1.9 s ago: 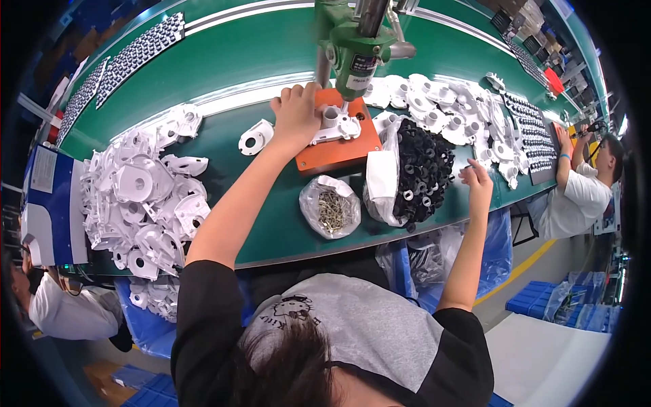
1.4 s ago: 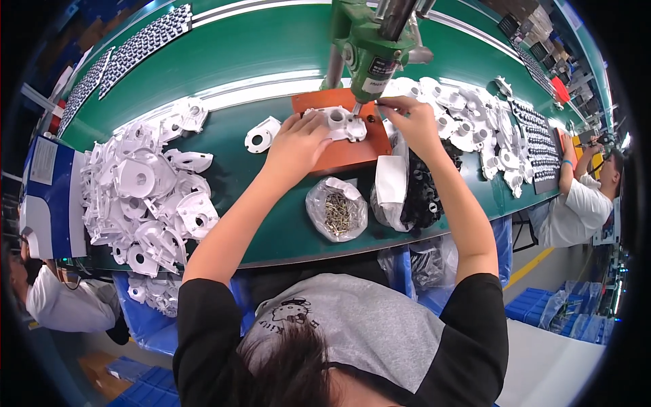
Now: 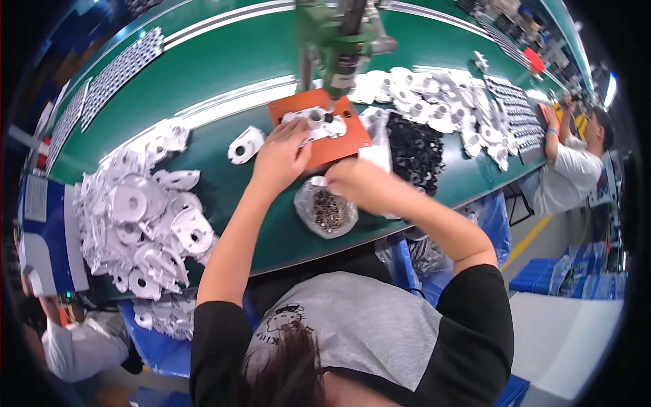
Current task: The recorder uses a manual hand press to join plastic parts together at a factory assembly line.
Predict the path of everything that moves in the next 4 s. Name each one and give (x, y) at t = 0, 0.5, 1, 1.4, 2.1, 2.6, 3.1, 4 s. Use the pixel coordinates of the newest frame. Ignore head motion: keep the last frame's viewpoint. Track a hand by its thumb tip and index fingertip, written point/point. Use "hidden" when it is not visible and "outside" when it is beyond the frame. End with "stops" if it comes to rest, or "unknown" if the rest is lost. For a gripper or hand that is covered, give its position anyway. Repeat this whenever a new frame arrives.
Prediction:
white plastic housing assembly: (316, 124) (303, 126) (306, 123) (307, 124) (303, 121) (317, 121) (321, 127) (306, 65)
metal press lever with red knob: (375, 20) hidden hidden hidden (392, 1) (424, 106) (377, 22) (377, 22)
white plastic cover plate: (174, 134) (174, 134) (174, 134) (174, 134) (174, 134) (174, 134) (174, 134) (201, 123)
left hand: (306, 143)/(304, 132) (307, 144)/(306, 132) (307, 143)/(307, 131) (318, 151)/(308, 130) (324, 165)/(311, 132) (325, 162)/(306, 129) (289, 126)/(284, 116) (195, 108)/(196, 103)
right hand: (335, 186)/(330, 179) (340, 108)/(338, 105) (342, 122)/(335, 111) (348, 131)/(331, 117) outside (478, 208)/(466, 208) (405, 10)/(389, 4) (466, 146)/(477, 135)

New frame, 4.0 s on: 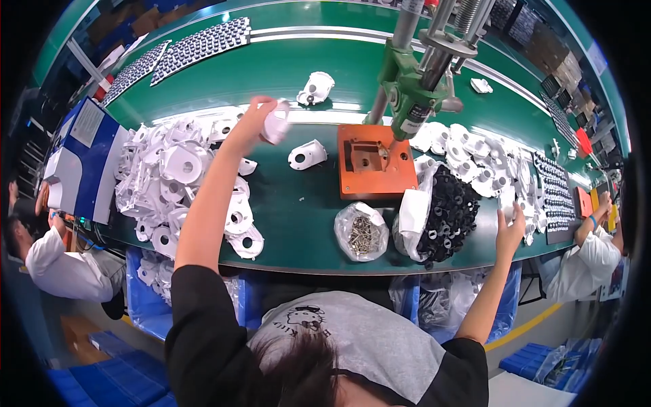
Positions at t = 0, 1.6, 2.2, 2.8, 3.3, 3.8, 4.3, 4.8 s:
white plastic cover plate: (275, 121) (343, 204) (353, 149) (366, 157) stops
white plastic plate with tube socket: (508, 201) (344, 202) (358, 147) (368, 155) (370, 152) (372, 152) stops
small black plastic ring: hidden hidden (474, 221) (430, 157) (385, 154) stops
left hand: (273, 106)/(273, 102) (349, 190)/(350, 187) (360, 128)/(357, 130) (358, 148)/(360, 138) (362, 172)/(366, 158) stops
right hand: (499, 212)/(511, 204) (425, 228)/(428, 212) (474, 222)/(476, 219) (433, 163)/(432, 156) (388, 166)/(389, 159) (356, 232)/(358, 227) (400, 153)/(401, 150) (395, 152)/(395, 151)

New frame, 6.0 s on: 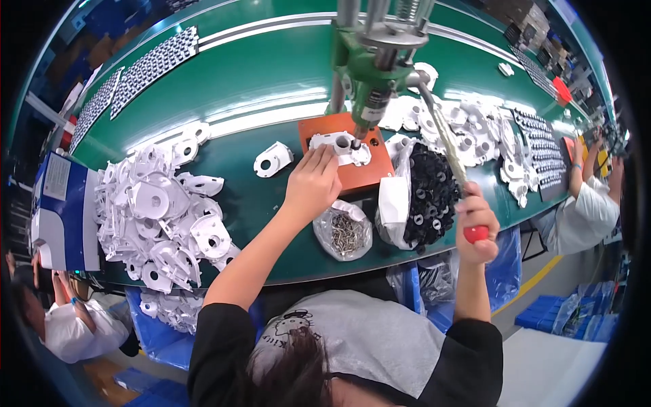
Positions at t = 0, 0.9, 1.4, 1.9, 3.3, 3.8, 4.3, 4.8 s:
metal press lever with red knob: (444, 136) (412, 48) stops
white plastic cover plate: (335, 149) (260, 89) (254, 61) (254, 61) (254, 61) (254, 61) (254, 61) hidden
white plastic plate with tube socket: (343, 147) (262, 86) (255, 68) (255, 68) (255, 68) (255, 68) (255, 68) hidden
white plastic cover plate: (185, 151) (185, 151) (178, 145) (213, 127) (315, 215) (340, 218) (351, 217) (330, 162)
white plastic plate with tube socket: hidden (484, 146) (470, 140) (479, 143) (331, 202) (351, 213) (362, 208) (335, 152)
left hand: (330, 173)/(330, 156) (269, 99)/(254, 82) (198, 156)/(189, 135) (196, 127)/(201, 110) (292, 188)/(311, 157) (335, 200)/(326, 165) (333, 191)/(319, 156) (303, 145)/(301, 148)
right hand: (490, 244)/(467, 222) (470, 150)/(478, 138) (455, 147)/(472, 146) (487, 147)/(491, 138) (353, 220)/(335, 200) (339, 237)/(342, 192) (349, 227)/(366, 178) (445, 157)/(451, 141)

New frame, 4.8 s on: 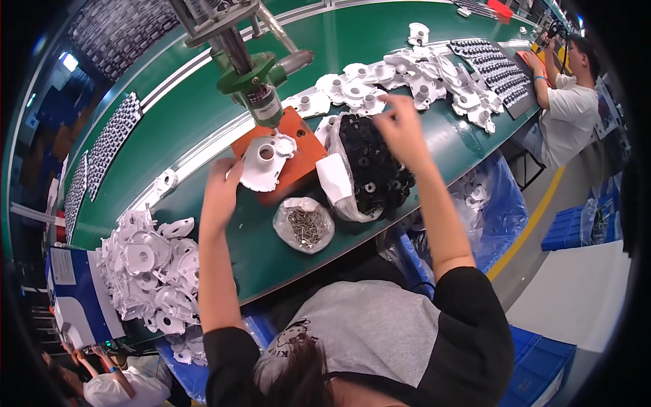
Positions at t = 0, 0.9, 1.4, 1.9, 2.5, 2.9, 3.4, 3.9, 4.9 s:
white plastic cover plate: (260, 169) (264, 156) (262, 159) (260, 158) (259, 160) (261, 159) (262, 159) (262, 159) (256, 160)
white plastic plate with tube socket: (267, 158) (275, 145) (277, 147) (280, 144) (279, 145) stops
small black plastic ring: hidden (417, 124) (428, 119) (296, 131) (290, 137) (286, 142) stops
small metal pin: hidden hidden hidden hidden hidden hidden (302, 196) (297, 130) hidden
left hand: (238, 163)/(241, 166) (276, 160)/(259, 142) (278, 166)/(264, 150) stops
right hand: (380, 119)/(380, 101) (416, 120)/(418, 121) (428, 114)/(434, 116) (297, 126)/(297, 123) (297, 145)/(294, 138) (306, 217)/(304, 210) (305, 194)/(307, 187) (296, 126)/(295, 120) (324, 116)/(310, 103)

